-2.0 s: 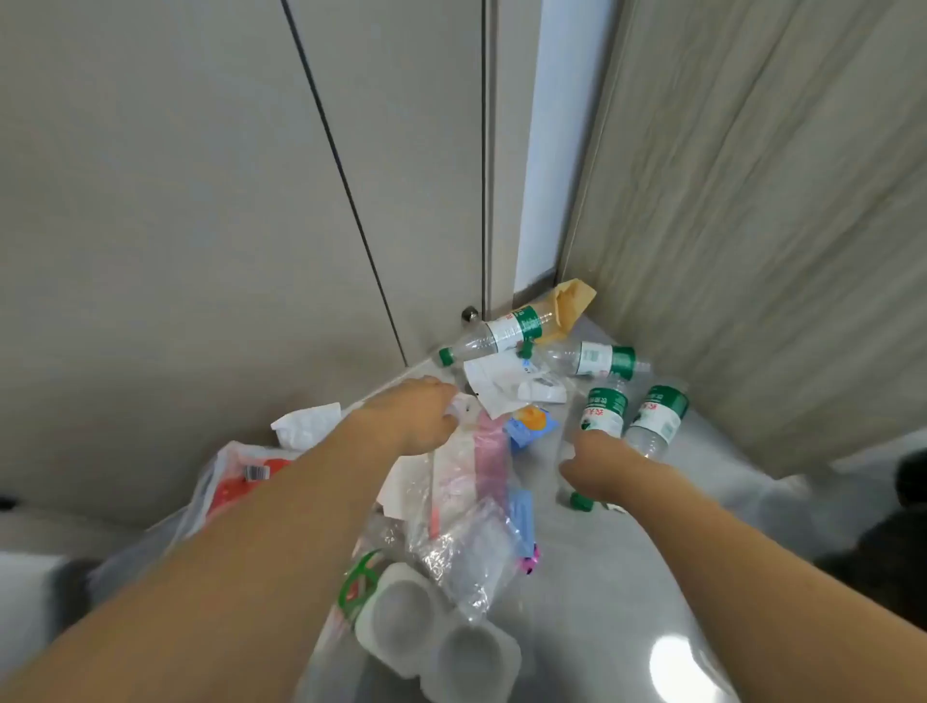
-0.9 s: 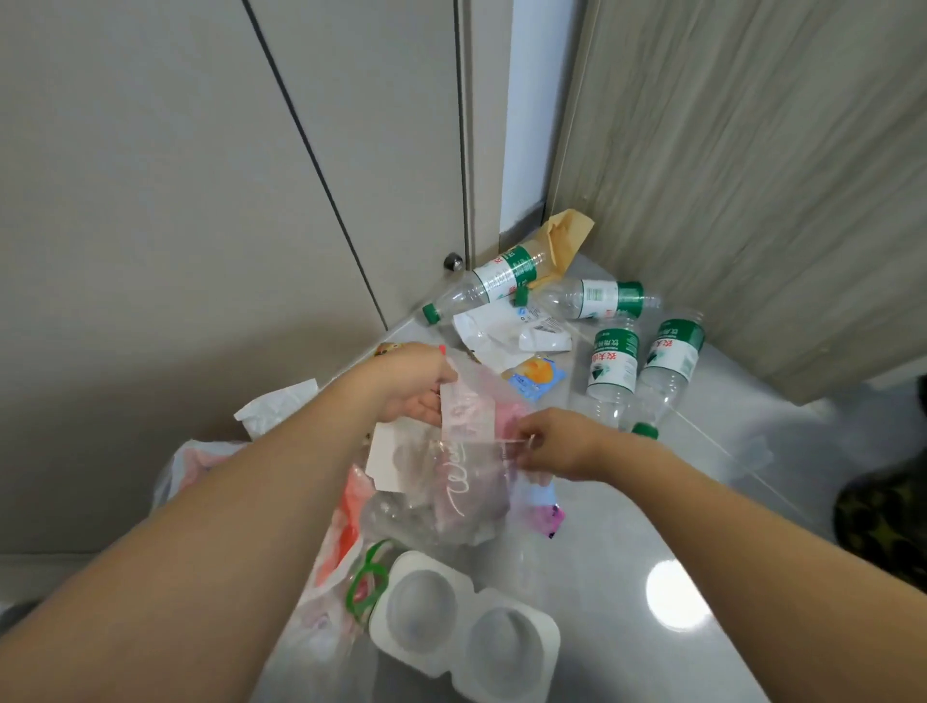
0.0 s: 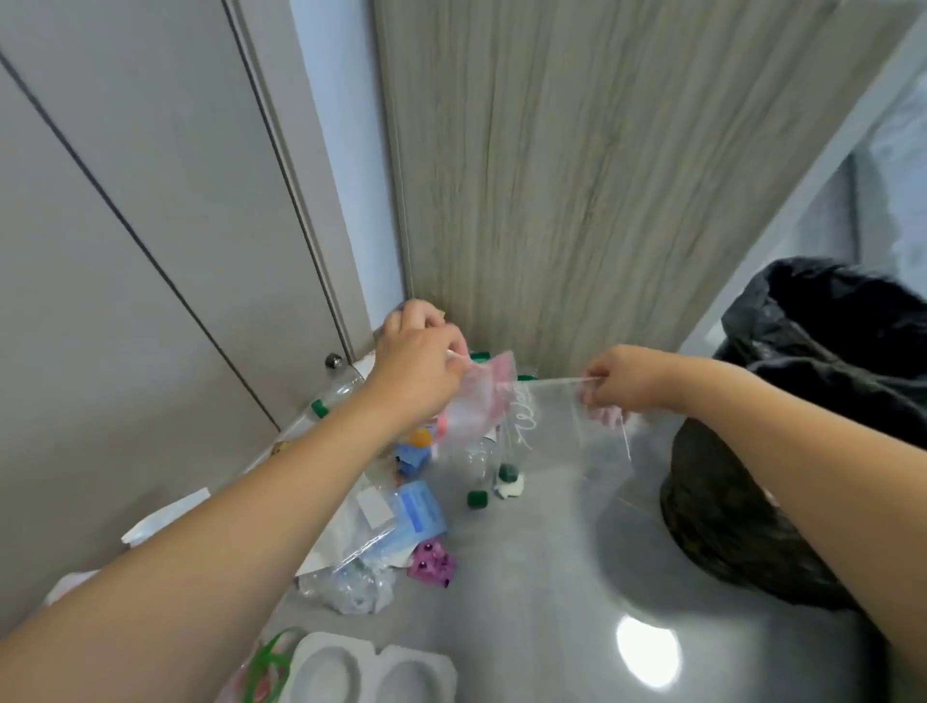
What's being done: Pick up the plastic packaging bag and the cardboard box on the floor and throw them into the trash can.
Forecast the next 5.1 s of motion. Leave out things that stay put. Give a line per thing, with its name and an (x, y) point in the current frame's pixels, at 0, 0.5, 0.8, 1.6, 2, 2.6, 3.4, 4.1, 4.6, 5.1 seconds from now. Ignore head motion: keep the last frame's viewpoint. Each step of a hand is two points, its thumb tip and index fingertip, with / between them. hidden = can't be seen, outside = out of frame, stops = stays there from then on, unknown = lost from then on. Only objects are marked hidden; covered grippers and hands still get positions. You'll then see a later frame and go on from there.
pink and white plastic bag: (478, 399) (787, 328) (870, 391) (772, 470) (762, 463) stops
clear bag with white lettering: (568, 420) outside outside hidden hidden hidden hidden hidden hidden hidden
white plastic clamshell box: (369, 675) (369, 675) (369, 675) (369, 675) (369, 675) (369, 675) (487, 583) (566, 580) (684, 372) outside
small magenta wrapper: (430, 564) (430, 564) (430, 564) (430, 564) (430, 564) (430, 564) (430, 564) (497, 459) (559, 362) (811, 378)
left hand: (457, 352)/(462, 359) (750, 240)/(755, 243) (845, 318)/(870, 301) (803, 412)/(803, 424) (651, 330)/(645, 315) (340, 544)/(340, 529) (374, 491)/(379, 494) (461, 556)/(458, 548) (562, 354)/(565, 360) (798, 369)/(813, 379)
right hand: (583, 400)/(589, 411) outside outside (890, 453)/(885, 456) (715, 391)/(707, 373) (432, 571)/(435, 551) (509, 521)/(498, 503) (594, 533)/(586, 512) (744, 340)/(735, 342) outside

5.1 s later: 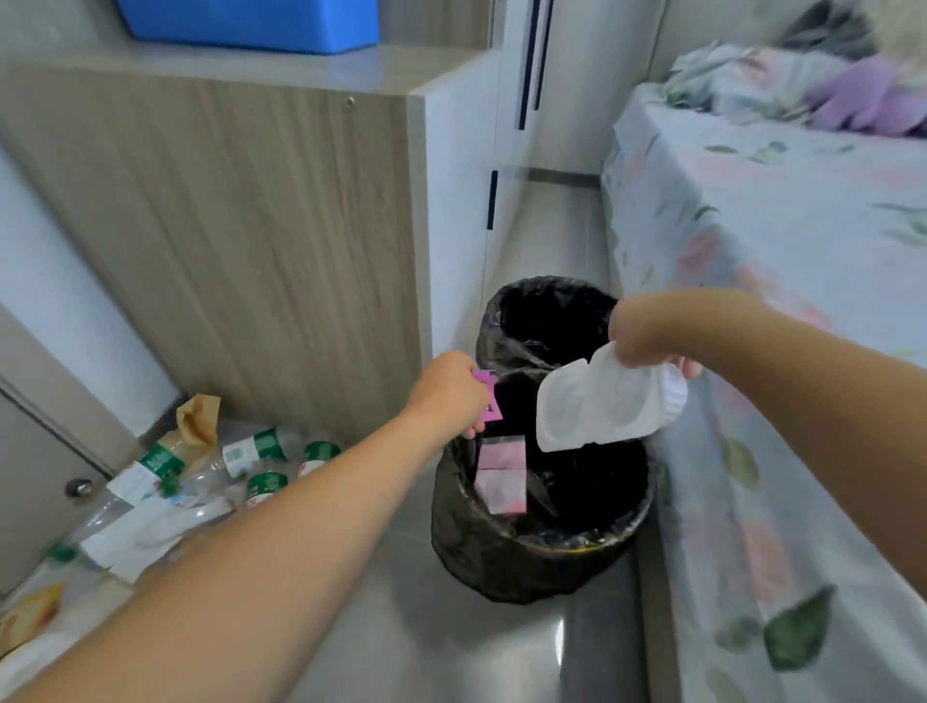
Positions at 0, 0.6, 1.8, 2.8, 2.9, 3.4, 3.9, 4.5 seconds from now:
white plastic clamshell box: (608, 401) (568, 502) stops
small magenta wrapper: (487, 396) (499, 493) stops
green plastic strap: outside outside outside outside outside (75, 670) (442, 447) (550, 510)
clear flat bag with white label: (68, 687) (68, 687) (68, 687) (73, 688) (88, 681) (1, 613) (322, 407) (495, 417)
left hand: (467, 392)/(482, 397) (505, 444)/(508, 454) outside outside/(46, 697) outside/(69, 680) outside (263, 399)/(276, 390) (467, 377)/(487, 385)
right hand: (633, 345)/(633, 358) (563, 445)/(575, 447) outside (173, 687)/(170, 699) (194, 661)/(191, 674) (184, 581)/(180, 589) (485, 411)/(482, 416) (576, 450)/(570, 460)

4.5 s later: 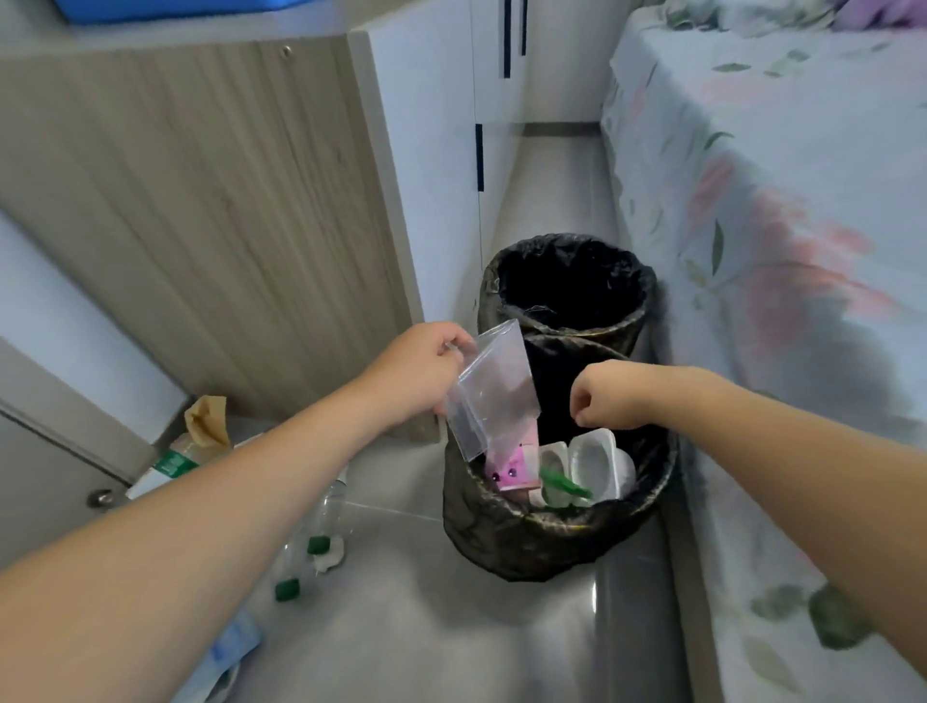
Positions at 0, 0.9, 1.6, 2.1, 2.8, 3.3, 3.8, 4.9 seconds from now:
light blue plastic pouch: (229, 648) (229, 648) (229, 648) (229, 648) (175, 649) (259, 609) (385, 595) (465, 404)
crumpled clear plastic wrapper: hidden hidden hidden hidden hidden (181, 687) (181, 687) (250, 382)
left hand: (457, 351)/(480, 358) (527, 466)/(523, 477) (231, 461)/(238, 455) outside/(68, 682) outside/(85, 686) (125, 698)/(169, 624) (271, 650)/(284, 586) (225, 405)/(242, 392)
right hand: (585, 417)/(579, 428) (609, 433)/(609, 435) (312, 464)/(312, 436) (224, 652)/(218, 624) (228, 615)/(196, 608) (246, 554)/(259, 554) (383, 539)/(388, 533) (501, 356)/(515, 374)

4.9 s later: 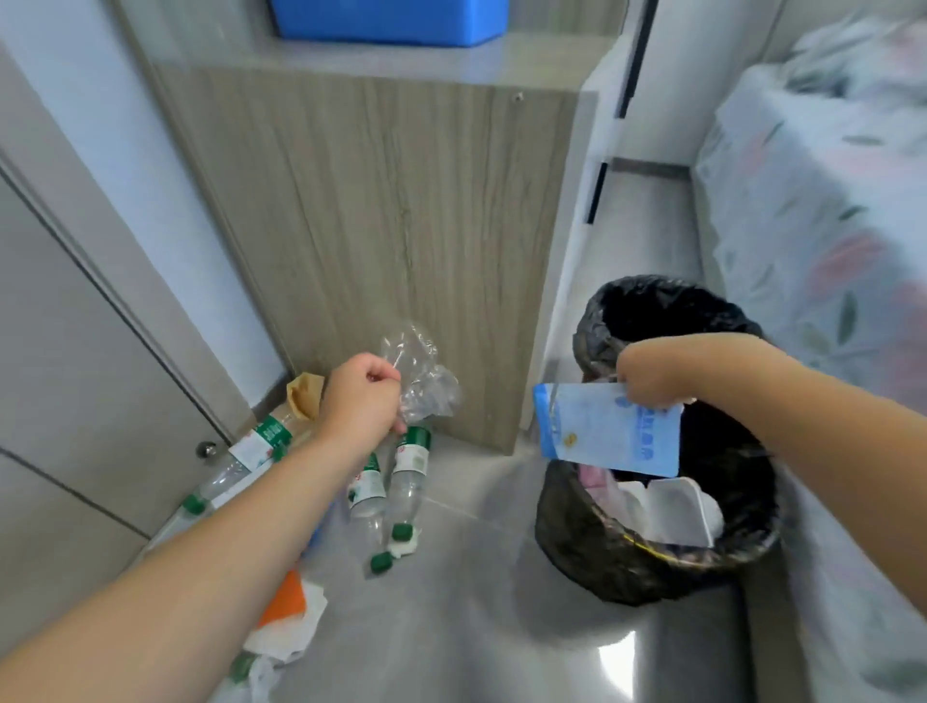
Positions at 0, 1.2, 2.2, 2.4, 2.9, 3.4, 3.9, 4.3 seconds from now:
light blue plastic pouch: (608, 428) (675, 526) (677, 508) stops
crumpled clear plastic wrapper: (419, 374) (643, 465) (645, 475) stops
white cardboard insert: (185, 640) (185, 640) (185, 640) (185, 640) (178, 633) (185, 623) (192, 517) (394, 406)
orange and clear packet: (282, 599) (282, 599) (282, 599) (282, 599) (259, 597) (273, 601) (336, 559) (528, 429)
left hand: (383, 389)/(401, 380) (608, 511)/(603, 507) (266, 489)/(273, 473) (159, 625)/(175, 602) (167, 681)/(169, 626) (187, 660)/(183, 621) (185, 498)/(201, 504) (384, 393)/(384, 388)
right hand: (638, 389)/(654, 408) (683, 485)/(643, 475) (352, 508)/(349, 477) (275, 598)/(284, 566) (241, 604)/(285, 572) (284, 567)/(292, 577) (356, 517)/(368, 529) (531, 390)/(548, 404)

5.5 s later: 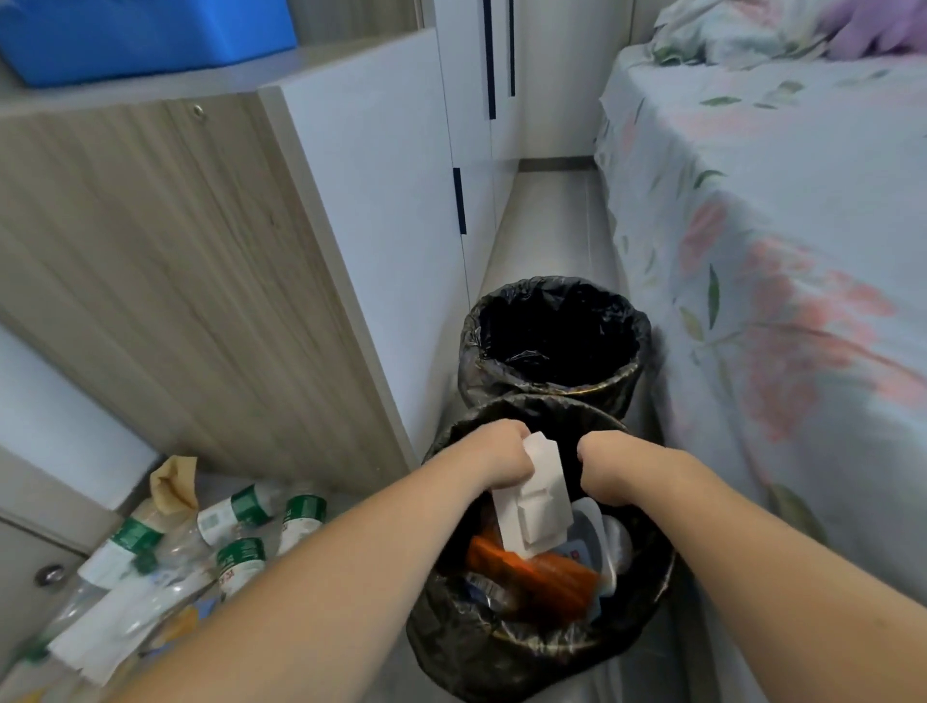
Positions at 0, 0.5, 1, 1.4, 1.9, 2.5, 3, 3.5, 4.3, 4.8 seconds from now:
white snack bag: (123, 616) (123, 616) (123, 616) (123, 616) (123, 616) (108, 603) outside outside (461, 422) (544, 505)
blue cartoon snack bag: (178, 637) (178, 637) (178, 637) (178, 637) (178, 637) (164, 640) (128, 619) (139, 535) (539, 551) (570, 534)
left hand: (526, 464)/(525, 443) (513, 514)/(507, 492) (347, 486)/(344, 479) outside/(13, 624) outside (82, 626)/(75, 628) outside outside (427, 387)/(425, 377) (533, 470)/(525, 458)
right hand: (598, 478)/(586, 481) (581, 497)/(580, 497) (448, 497)/(444, 492) (92, 636)/(101, 632) outside/(139, 701) (171, 660)/(168, 665) (140, 610)/(154, 620) (184, 514)/(179, 518) (564, 514)/(557, 508) (620, 451)/(601, 449)

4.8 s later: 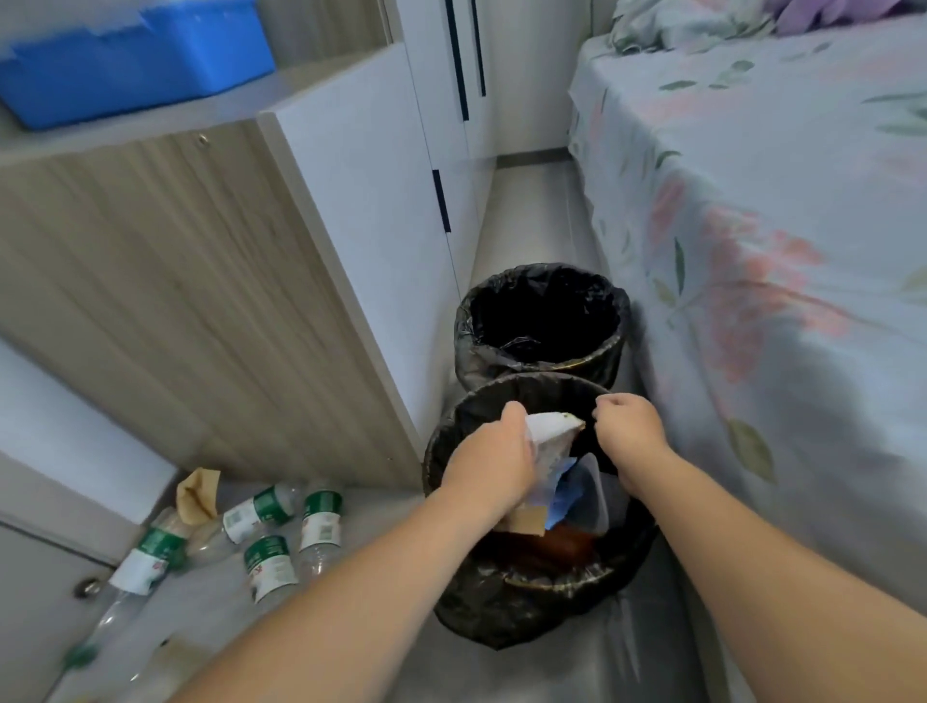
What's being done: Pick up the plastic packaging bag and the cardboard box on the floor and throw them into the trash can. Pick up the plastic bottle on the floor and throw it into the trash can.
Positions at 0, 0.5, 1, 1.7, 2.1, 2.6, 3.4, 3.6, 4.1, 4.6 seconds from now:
white snack bag: (542, 467) (529, 510) (529, 482) stops
clear bottle with green label: (271, 574) (271, 574) (271, 574) (271, 574) (263, 588) (172, 573) (441, 205) (493, 225) (510, 314) (516, 341)
clear bottle with green label: (320, 532) (320, 532) (320, 532) (320, 532) (316, 547) (285, 517) (530, 244) (564, 281) (552, 323) (552, 339)
left hand: (529, 436)/(522, 428) (541, 519)/(520, 503) (410, 402)/(416, 411) (224, 656)/(220, 666) (283, 631)/(282, 637) (136, 552)/(118, 540) (407, 127)/(383, 131) (470, 174)/(450, 171) (501, 282)/(498, 280) (510, 311)/(509, 307)
right hand: (608, 413)/(590, 413) (580, 451)/(574, 428) (499, 424)/(502, 400) (286, 559)/(306, 552) (284, 574)/(308, 566) (248, 539)/(308, 504) (543, 191)/(562, 182) (584, 206)/(582, 218) (554, 290)/(553, 285) (557, 309)/(551, 303)

